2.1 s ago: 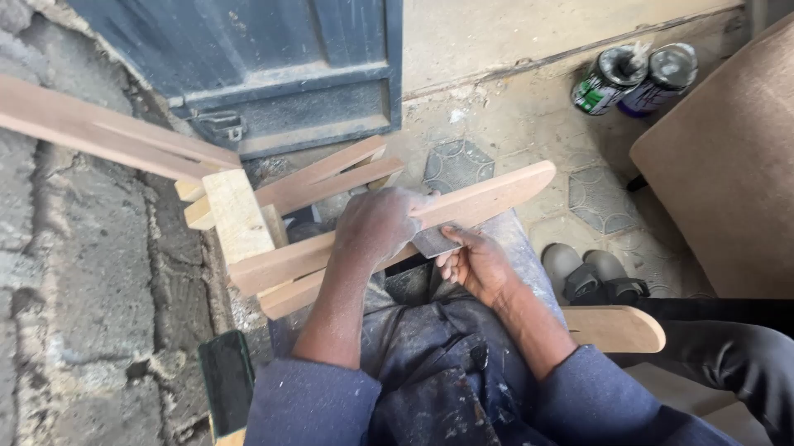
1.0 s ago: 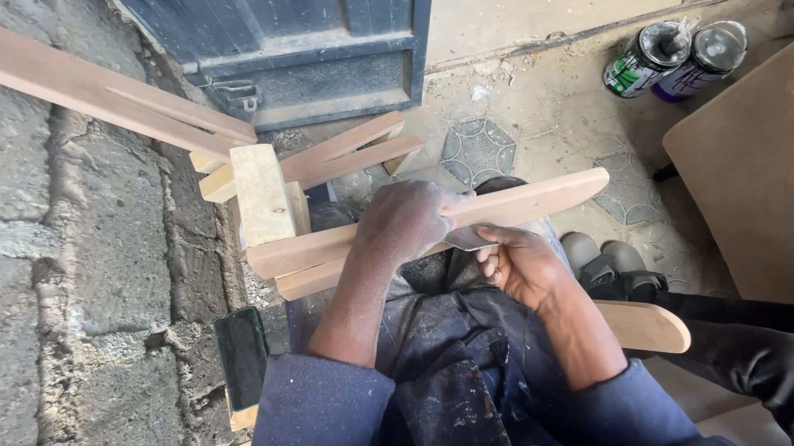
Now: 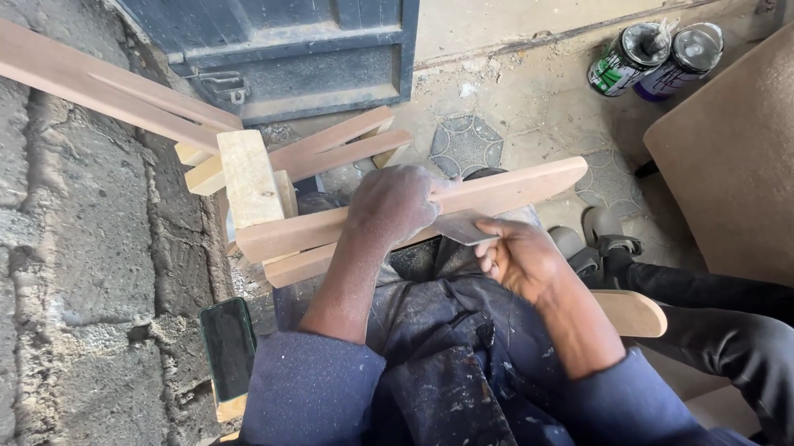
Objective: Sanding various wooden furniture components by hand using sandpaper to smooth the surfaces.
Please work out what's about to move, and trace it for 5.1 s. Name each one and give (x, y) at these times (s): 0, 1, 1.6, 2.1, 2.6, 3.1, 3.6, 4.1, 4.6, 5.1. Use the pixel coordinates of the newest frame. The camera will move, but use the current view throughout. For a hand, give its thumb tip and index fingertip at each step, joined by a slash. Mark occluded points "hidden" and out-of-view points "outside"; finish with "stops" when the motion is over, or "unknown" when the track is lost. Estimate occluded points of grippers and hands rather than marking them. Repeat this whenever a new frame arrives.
forked wooden furniture leg: (440, 208) (440, 211) (437, 209) (438, 204) (440, 203) (446, 211) (413, 207) (409, 201) (398, 213) (423, 218)
piece of sandpaper: (463, 229) (464, 228) (458, 225) (453, 218) (468, 225) (544, 211) (502, 163) (502, 188) (426, 221) (491, 214)
left hand: (415, 205)/(412, 211) (431, 207)/(426, 210) (432, 204)/(439, 190) (433, 207)/(434, 204) (432, 204)/(440, 191) (442, 196)/(445, 190) (404, 255)/(382, 228) (381, 246)/(384, 229) (395, 241)/(379, 229) (427, 238)/(415, 219)
right hand: (483, 213)/(480, 238) (489, 219)/(481, 234) (484, 218)/(476, 237) (466, 204)/(459, 221) (497, 218)/(488, 231) (573, 214)/(556, 224) (517, 176)/(518, 162) (526, 202)/(528, 152) (429, 243)/(423, 217) (498, 250)/(495, 209)

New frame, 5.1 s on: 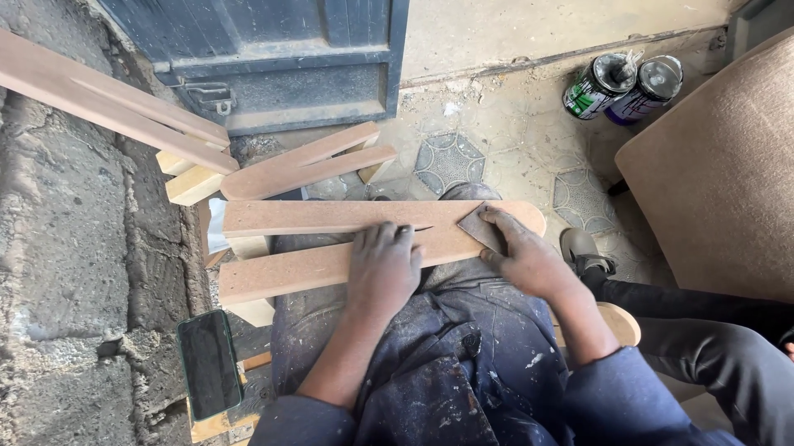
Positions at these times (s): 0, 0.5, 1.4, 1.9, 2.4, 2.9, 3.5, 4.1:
forked wooden furniture leg: (416, 229) (404, 230) (409, 222) (419, 218) (405, 225) (397, 220) (397, 233) (392, 234)
piece of sandpaper: (481, 227) (444, 239) (496, 229) (487, 220) (473, 203) hidden hidden hidden
left hand: (419, 249)/(407, 230) (403, 242)/(386, 227) (369, 206)/(365, 214) (389, 198)/(382, 201) (377, 196)/(370, 210) (373, 201)/(355, 177) (376, 205)/(362, 204) (376, 208)/(359, 204)
right hand: (488, 262)/(485, 222) (458, 274)/(439, 222) (511, 239)/(501, 222) (491, 201)/(514, 181) (452, 206)/(484, 181) (431, 190)/(447, 169) (445, 189)/(468, 170) (471, 176)/(496, 165)

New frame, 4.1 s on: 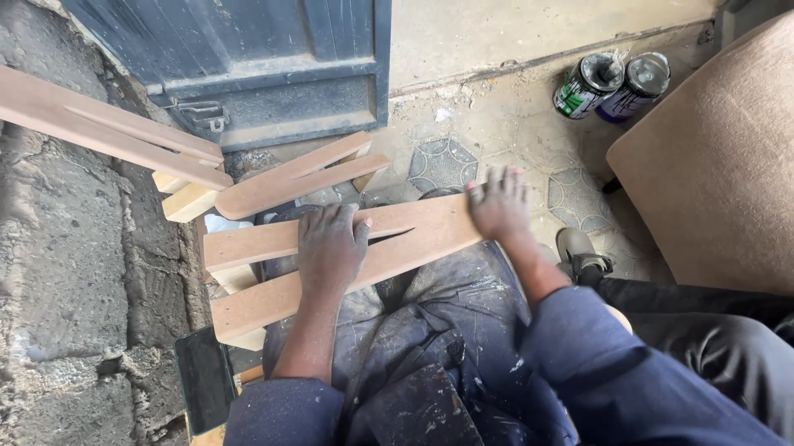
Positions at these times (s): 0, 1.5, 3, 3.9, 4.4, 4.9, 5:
piece of sandpaper: hidden (480, 203) (485, 249) (524, 216) (511, 216) (484, 219) (516, 209)
left hand: (368, 217)/(352, 213) (423, 194)/(421, 183) (413, 263)/(420, 210) (452, 247)/(413, 200) (440, 227)/(405, 200) (422, 215)/(391, 202) (419, 214)/(391, 203)
right hand: (465, 182)/(491, 169) (461, 210)/(492, 185) (488, 252)/(470, 250) (527, 214)/(537, 174) (499, 218)/(513, 192) (468, 237)/(493, 200) (502, 223)/(527, 193)

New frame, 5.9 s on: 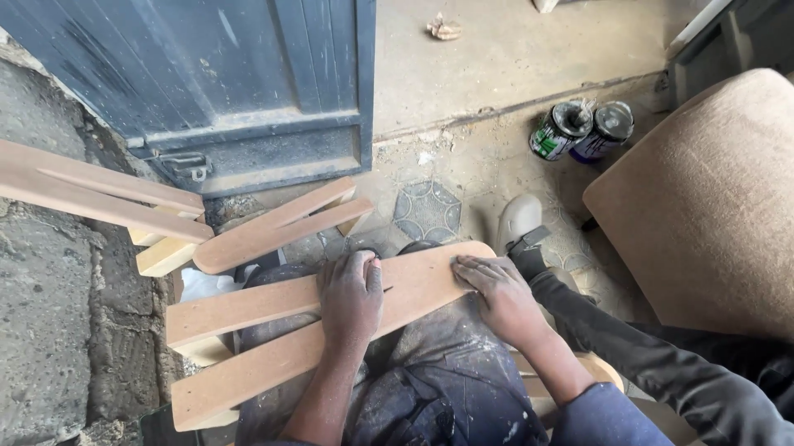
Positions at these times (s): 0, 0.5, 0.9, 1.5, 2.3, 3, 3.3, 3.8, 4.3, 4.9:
forked wooden furniture leg: (360, 300) (357, 302) (354, 303) (354, 303) (336, 312) (344, 309) (346, 311) (355, 309) (372, 307) (365, 303)
piece of sandpaper: (464, 275) (461, 266) (443, 273) (449, 270) (428, 279) (413, 283) (406, 285) (393, 289) (407, 275) (411, 267)
left hand: (375, 262)/(372, 257) (374, 265)/(368, 257) (370, 270)/(363, 260) (365, 272)/(360, 260) (361, 300)/(341, 274) (316, 297)/(269, 279) (332, 328)/(299, 299) (328, 324)/(330, 316) (345, 297)/(348, 311) (326, 330)/(272, 282)
right hand: (478, 296)/(455, 268) (469, 282)/(448, 269) (445, 293)/(434, 282) (451, 283)/(440, 273) (428, 298)/(427, 259) (356, 336)/(356, 287) (438, 271)/(445, 238) (402, 296)/(392, 269) (404, 312)/(399, 257) (404, 299)/(399, 248)

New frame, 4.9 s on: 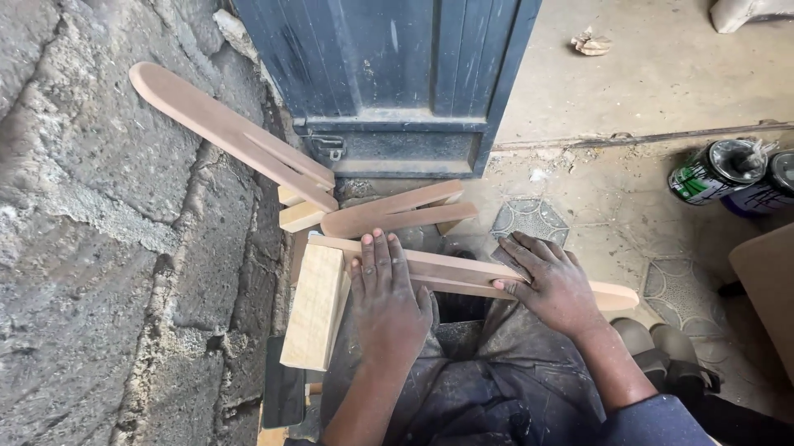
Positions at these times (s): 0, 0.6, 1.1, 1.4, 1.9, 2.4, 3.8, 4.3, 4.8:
forked wooden furniture leg: (459, 278) (454, 273) (467, 275) (459, 275) (433, 276) (449, 282) (457, 286) (443, 280) (442, 282)
piece of sandpaper: (507, 258) (514, 249) (360, 254) (400, 262) (470, 304) (475, 307) (567, 291) (488, 278) hidden
left hand: (421, 291)/(390, 239) (341, 234)/(338, 210) (333, 241)/(332, 238) (386, 287)/(384, 284) (375, 285)/(378, 258) (303, 300)/(393, 256) (388, 301)/(372, 305) (444, 322)/(415, 289) (446, 278)/(418, 249)
right hand: (495, 285)/(500, 239) (513, 267)/(514, 237) (358, 284)/(357, 218) (393, 291)/(397, 218) (454, 336)/(470, 253) (468, 318)/(479, 266) (558, 293)/(587, 258) (470, 290)/(490, 247) (503, 273)/(512, 244)

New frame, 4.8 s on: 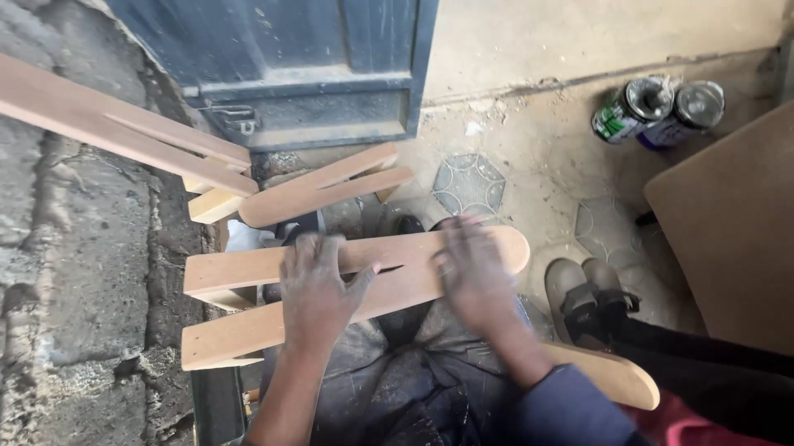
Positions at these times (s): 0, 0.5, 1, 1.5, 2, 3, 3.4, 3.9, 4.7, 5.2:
forked wooden furniture leg: (372, 275) (371, 276) (370, 278) (363, 299) (367, 301) (364, 307) (344, 305) (340, 308) (336, 308) (366, 283)
left hand: (376, 270)/(341, 241) (369, 255)/(335, 245) (356, 246)/(337, 237) (371, 291)/(343, 270) (384, 295)/(345, 288) (383, 300)/(349, 299) (408, 286)/(395, 271) (410, 283)/(395, 275) (417, 282)/(399, 270) (448, 281)/(410, 250)
right hand: (436, 256)/(443, 221) (415, 266)/(424, 226) (430, 257)/(443, 216) (428, 231)/(438, 208) (486, 209)/(476, 210) (410, 235)/(414, 241) (410, 237)/(413, 232) (495, 229)/(484, 212) (434, 222)/(436, 220) (519, 214)/(494, 211)

